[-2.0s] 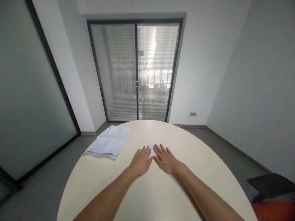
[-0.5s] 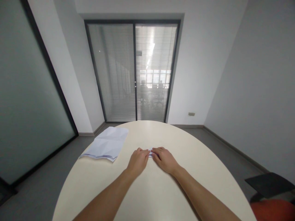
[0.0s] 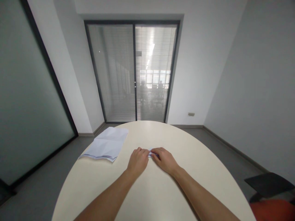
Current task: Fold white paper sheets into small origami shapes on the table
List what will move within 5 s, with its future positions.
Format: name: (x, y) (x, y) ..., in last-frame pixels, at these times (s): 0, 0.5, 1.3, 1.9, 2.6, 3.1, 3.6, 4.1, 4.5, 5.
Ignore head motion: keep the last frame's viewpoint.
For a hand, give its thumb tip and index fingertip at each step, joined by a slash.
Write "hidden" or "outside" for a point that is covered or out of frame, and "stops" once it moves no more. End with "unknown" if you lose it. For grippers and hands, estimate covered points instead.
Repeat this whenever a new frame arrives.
left hand: (147, 155)/(151, 154) (146, 154)/(150, 148) (142, 152)/(146, 150) (145, 150)/(146, 147) (147, 149)/(148, 149) (147, 154)/(146, 146) (151, 161)/(153, 153) (151, 160)/(152, 153) (150, 158)/(152, 153) (150, 156)/(151, 153)
right hand: (153, 154)/(150, 153) (153, 152)/(155, 140) (154, 158)/(146, 152) (152, 153)/(153, 143) (151, 154)/(150, 146) (153, 154)/(150, 146) (158, 153)/(151, 148) (154, 159)/(148, 155) (153, 162)/(148, 153) (152, 155)/(150, 154)

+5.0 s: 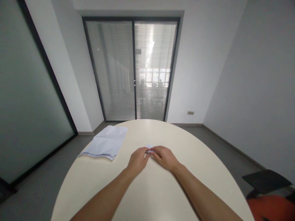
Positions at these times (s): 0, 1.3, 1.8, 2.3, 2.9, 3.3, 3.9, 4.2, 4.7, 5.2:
white origami paper boat: (150, 150) (147, 151) (150, 150) (149, 151) (150, 153) (147, 153) (146, 143) (146, 145) (150, 148) (150, 146)
left hand: (149, 153)/(150, 150) (142, 147)/(143, 143) (146, 147)/(148, 145) (146, 146)/(148, 144) (147, 147)/(149, 146) (143, 143)/(145, 144) (130, 140)/(131, 140) (131, 140)/(132, 140) (140, 144)/(141, 143) (147, 147)/(143, 140)
right hand: (151, 153)/(149, 151) (150, 159)/(147, 155) (155, 148)/(152, 143) (154, 148)/(150, 144) (155, 150)/(148, 145) (155, 149)/(150, 146) (163, 140)/(161, 139) (162, 143)/(158, 141) (152, 155)/(151, 141) (154, 149)/(153, 146)

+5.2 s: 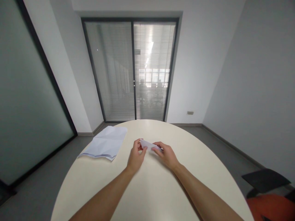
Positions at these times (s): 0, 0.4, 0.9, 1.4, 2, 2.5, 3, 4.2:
white origami paper boat: (149, 146) (149, 151) (147, 151) (149, 153) (149, 151) stops
left hand: (146, 147)/(142, 140) (144, 150)/(141, 137) (148, 157)/(153, 154) (148, 157)/(150, 153) (146, 155)/(149, 153) (146, 151)/(147, 153) (145, 150)/(147, 150) (144, 149)/(146, 151)
right hand: (153, 149)/(152, 146) (152, 151)/(152, 143) (151, 156)/(147, 148) (151, 157)/(147, 148) (153, 155)/(147, 151) (153, 152)/(150, 152) (156, 151)/(151, 149) (156, 148)/(153, 149)

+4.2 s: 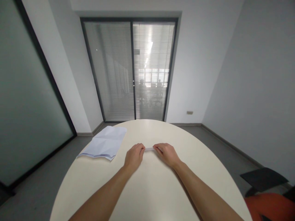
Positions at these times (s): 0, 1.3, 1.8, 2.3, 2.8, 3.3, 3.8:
left hand: (144, 149)/(146, 151) (140, 151)/(141, 151) (139, 151)/(140, 149) stops
right hand: (155, 148)/(152, 149) (160, 148)/(158, 149) (163, 147)/(160, 148) (161, 147)/(159, 147) (163, 146)/(163, 147) (161, 147)/(163, 147) (163, 143)/(161, 144)

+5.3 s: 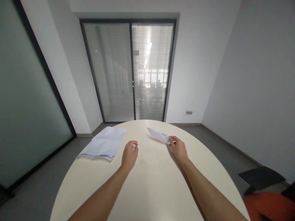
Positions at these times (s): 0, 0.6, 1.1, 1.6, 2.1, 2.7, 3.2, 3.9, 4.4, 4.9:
white origami paper boat: (159, 136) (177, 135) (181, 136) stops
white paper sheet: hidden hidden hidden hidden (104, 142) (105, 142) (107, 141) (117, 137) (159, 152) (162, 152)
stack of white paper: (104, 143) (104, 143) (104, 143) (104, 143) (104, 143) (102, 146) (102, 149) (100, 150) (109, 145) (109, 145)
left hand: (135, 147)/(137, 145) (138, 149)/(140, 148) (139, 150)/(141, 149) (138, 149)/(140, 146) (120, 149)/(120, 142) (117, 147)/(118, 147) (117, 145)/(119, 144) (127, 143)/(130, 140) (153, 168)/(156, 170) (132, 146)/(127, 146)
right hand: (170, 138)/(168, 138) (184, 140)/(183, 137) (186, 142)/(187, 138) (184, 140)/(184, 135) (161, 150)/(158, 146) (161, 150)/(158, 146) (161, 150)/(158, 146) (161, 150)/(157, 146) (160, 143)/(158, 138) (154, 157)/(154, 146)

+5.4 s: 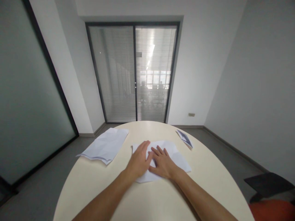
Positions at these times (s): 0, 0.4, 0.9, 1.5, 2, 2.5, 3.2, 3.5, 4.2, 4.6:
white paper sheet: (158, 160) (154, 160) (160, 168) (154, 165) (155, 165) (153, 163) (153, 162) (147, 158) (151, 150) (158, 136)
left hand: (149, 152)/(148, 143) (149, 158)/(146, 150) (156, 168)/(152, 155) (149, 160)/(147, 152) (149, 159)/(148, 149) (149, 157)/(145, 148) (149, 159)/(149, 149) (145, 153)/(140, 147) (144, 150)/(141, 144) (141, 146)/(136, 137)
right hand: (149, 168)/(148, 151) (151, 159)/(149, 151) (152, 155)/(151, 149) (158, 153)/(163, 145) (151, 156)/(151, 148) (158, 149)/(160, 143) (160, 149)/(161, 145) (160, 149)/(162, 145) (172, 141)/(170, 140) (173, 140)/(170, 138)

